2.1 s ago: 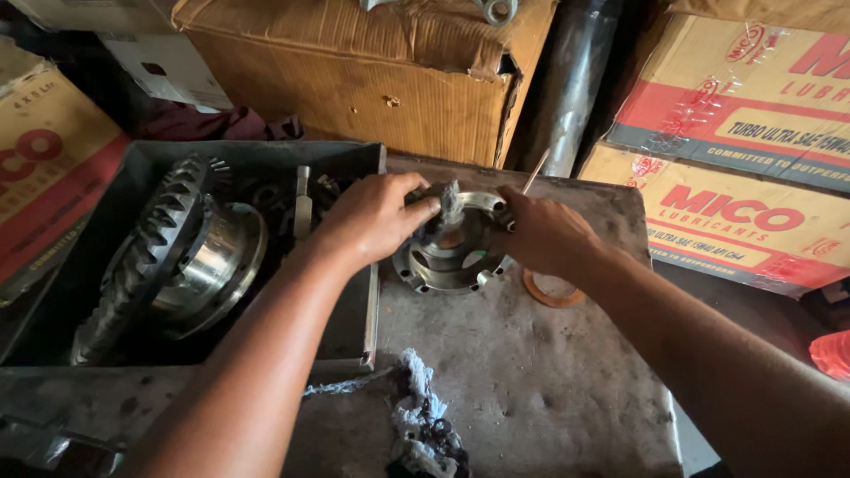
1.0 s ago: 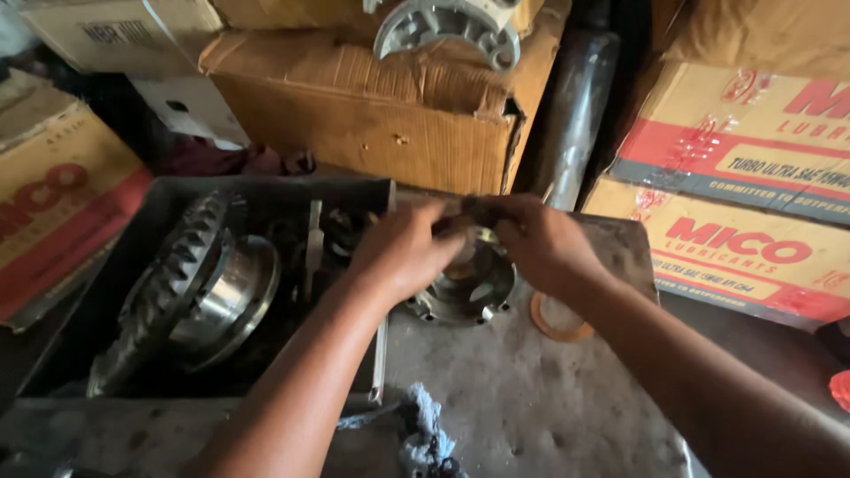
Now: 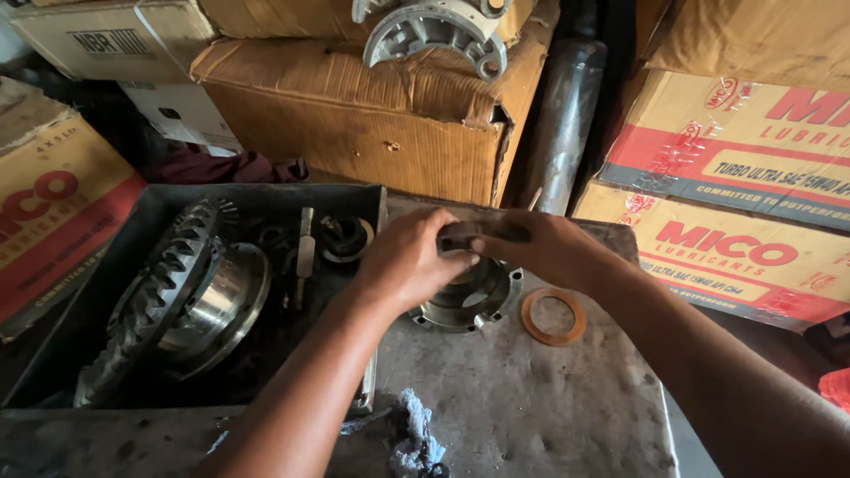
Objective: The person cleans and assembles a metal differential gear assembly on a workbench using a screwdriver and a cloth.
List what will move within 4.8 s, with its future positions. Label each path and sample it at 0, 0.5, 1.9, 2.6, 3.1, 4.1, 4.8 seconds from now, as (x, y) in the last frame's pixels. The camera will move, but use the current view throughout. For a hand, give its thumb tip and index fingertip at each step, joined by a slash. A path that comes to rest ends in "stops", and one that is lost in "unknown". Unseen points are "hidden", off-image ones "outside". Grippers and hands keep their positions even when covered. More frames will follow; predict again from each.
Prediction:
round metal differential case half: (465, 284) (465, 284) (465, 284) (462, 275) (464, 280) (466, 269) (468, 267)
small dirty gray rag: (467, 236) (461, 239) (459, 214) (463, 271) (469, 259) hidden hidden
left hand: (473, 260)/(456, 229) (467, 259)/(463, 219) (454, 214)/(455, 204) (474, 247)/(438, 207) (468, 244)/(452, 223) (472, 247)/(440, 205) (473, 247)/(448, 213)
right hand: (478, 246)/(501, 235) (496, 233)/(500, 224) (464, 239)/(457, 198) (458, 279)/(468, 268) (461, 286)/(451, 280) (468, 290)/(466, 282) (458, 270)/(462, 269)

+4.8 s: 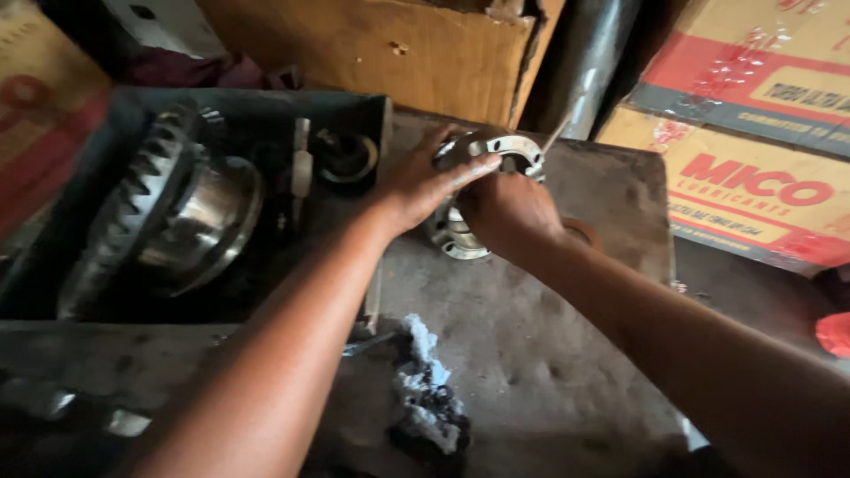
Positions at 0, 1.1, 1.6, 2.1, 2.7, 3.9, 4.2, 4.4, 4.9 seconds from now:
left hand: (490, 167)/(460, 130) (491, 180)/(485, 136) (490, 180)/(482, 150) (484, 178)/(471, 153) (488, 172)/(475, 150) (466, 134)/(468, 139) (442, 104)/(452, 115) (445, 97)/(453, 107) (487, 148)/(467, 166)
right hand: (468, 197)/(472, 196) (462, 190)/(455, 188) (471, 212)/(478, 210) (462, 204)/(469, 198) (476, 219)/(479, 209) (468, 158)/(447, 184) (428, 212)/(446, 210) (484, 163)/(458, 189) (518, 136)/(479, 160)

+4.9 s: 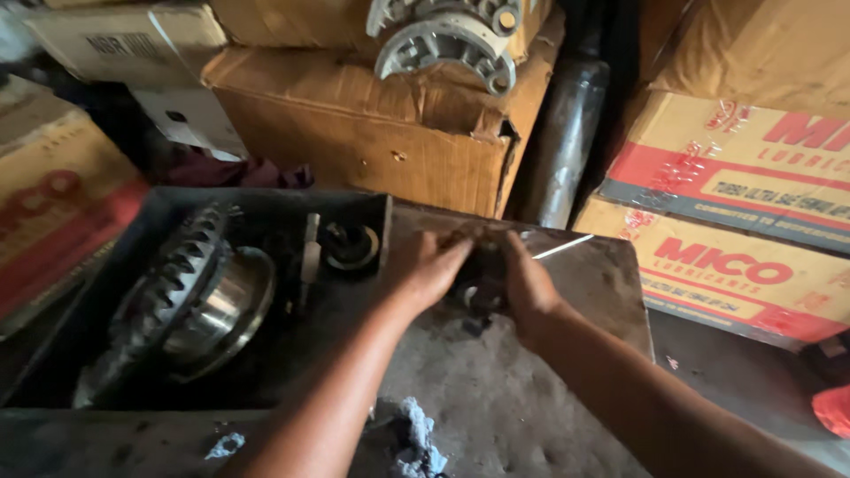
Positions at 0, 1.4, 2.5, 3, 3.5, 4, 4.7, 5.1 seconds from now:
round metal differential case half: (478, 276) (466, 286) stops
green-handled screwdriver: (547, 252) (523, 263) hidden hidden hidden hidden hidden hidden
left hand: (476, 236)/(459, 250) (469, 236)/(465, 241) (467, 240)/(450, 229) (468, 245)/(447, 224) (466, 244)/(457, 229) (467, 241)/(460, 230) (469, 247)/(454, 220) (465, 245)/(455, 222)
right hand: (501, 227)/(469, 246) (517, 266)/(517, 258) (445, 298)/(445, 294) (451, 277)/(441, 273) (453, 273)/(445, 265) (453, 270)/(442, 269) (453, 303)/(454, 301) (445, 292)/(449, 287)

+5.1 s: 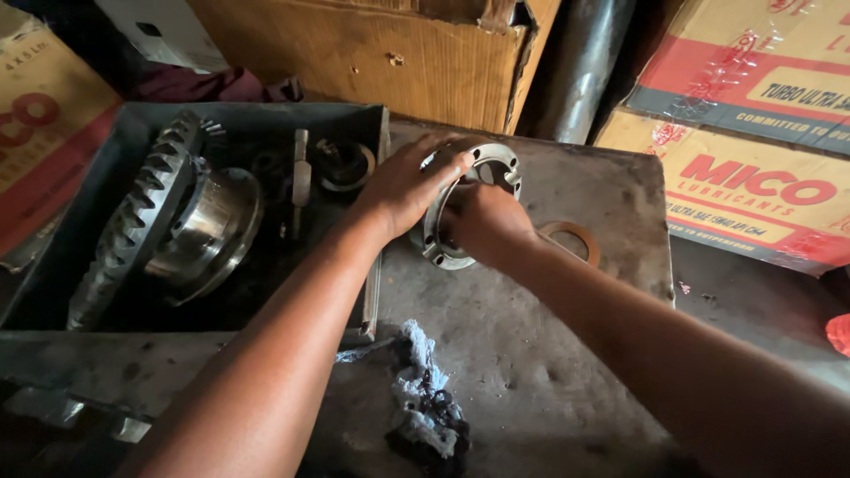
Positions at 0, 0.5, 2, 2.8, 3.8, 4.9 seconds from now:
round metal differential case half: (467, 204) (466, 205) (468, 190) (478, 188) (496, 175) (461, 215)
small dirty gray rag: (450, 231) (449, 231) hidden hidden hidden (445, 248)
left hand: (467, 159)/(457, 135) (464, 162)/(457, 140) (478, 156)/(459, 135) (470, 138)/(466, 129) (470, 139)/(443, 123) (469, 155)/(467, 157)
right hand: (447, 216)/(451, 211) (445, 218)/(449, 216) (432, 261)/(453, 227) (425, 237)/(461, 211) (450, 175)/(477, 194) (449, 238)/(444, 227)

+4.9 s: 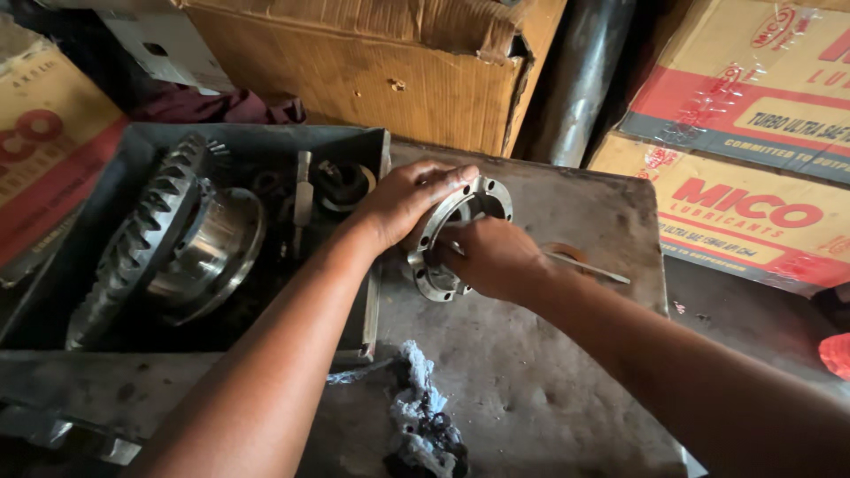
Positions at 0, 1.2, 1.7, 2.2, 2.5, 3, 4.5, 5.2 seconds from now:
round metal differential case half: (458, 236) (457, 235) (460, 226) (467, 234) (470, 227) stops
small dirty gray rag: (442, 268) (449, 271) (438, 263) (455, 257) (465, 253) (462, 259) (462, 254) (456, 253)
left hand: (467, 179)/(464, 180) (463, 170)/(459, 181) (469, 170)/(470, 177) (458, 158)/(465, 160) (457, 169)/(463, 158) (478, 172)/(469, 169) (485, 190)/(468, 173) (483, 189)/(471, 170)
right hand: (446, 258)/(441, 248) (454, 305)/(437, 242) (413, 286)/(442, 249) (457, 181)/(442, 216) (483, 162)/(452, 187) (467, 255)/(462, 239) (451, 217)/(442, 211) (461, 246)/(459, 228)

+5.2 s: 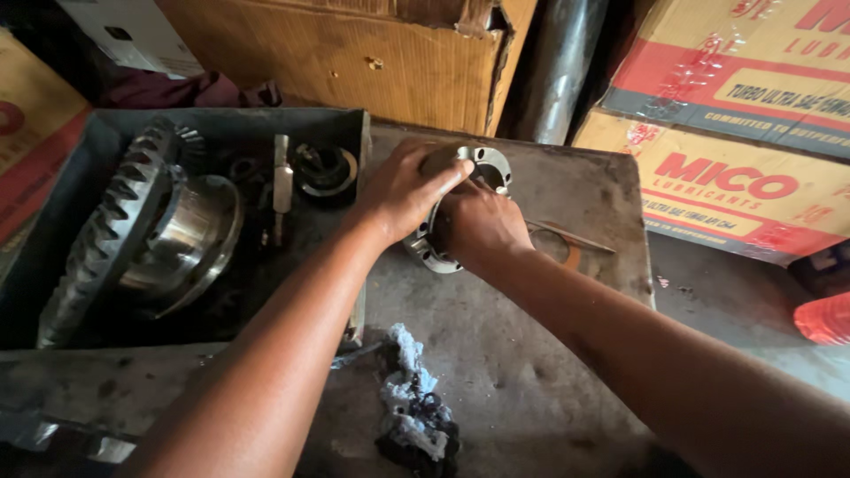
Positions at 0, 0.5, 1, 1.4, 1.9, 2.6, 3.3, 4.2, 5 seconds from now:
small dirty gray rag: (441, 234) (439, 238) (438, 239) (444, 229) (436, 242) (439, 233) (421, 256) (438, 223) (441, 226)
left hand: (467, 167)/(455, 148) (466, 165)/(451, 143) (465, 167)/(450, 148) (464, 170)/(446, 145) (464, 166)/(447, 144) (464, 166)/(451, 147) (464, 167)/(451, 147) (463, 164)/(453, 149) (450, 144)/(445, 143)
right hand: (447, 226)/(444, 208) (438, 221)/(429, 209) (429, 233)/(427, 223) (452, 230)/(464, 210) (449, 246)/(427, 223) (452, 230)/(438, 221) (439, 215)/(428, 216) (432, 200)/(431, 171) (438, 237)/(441, 218)

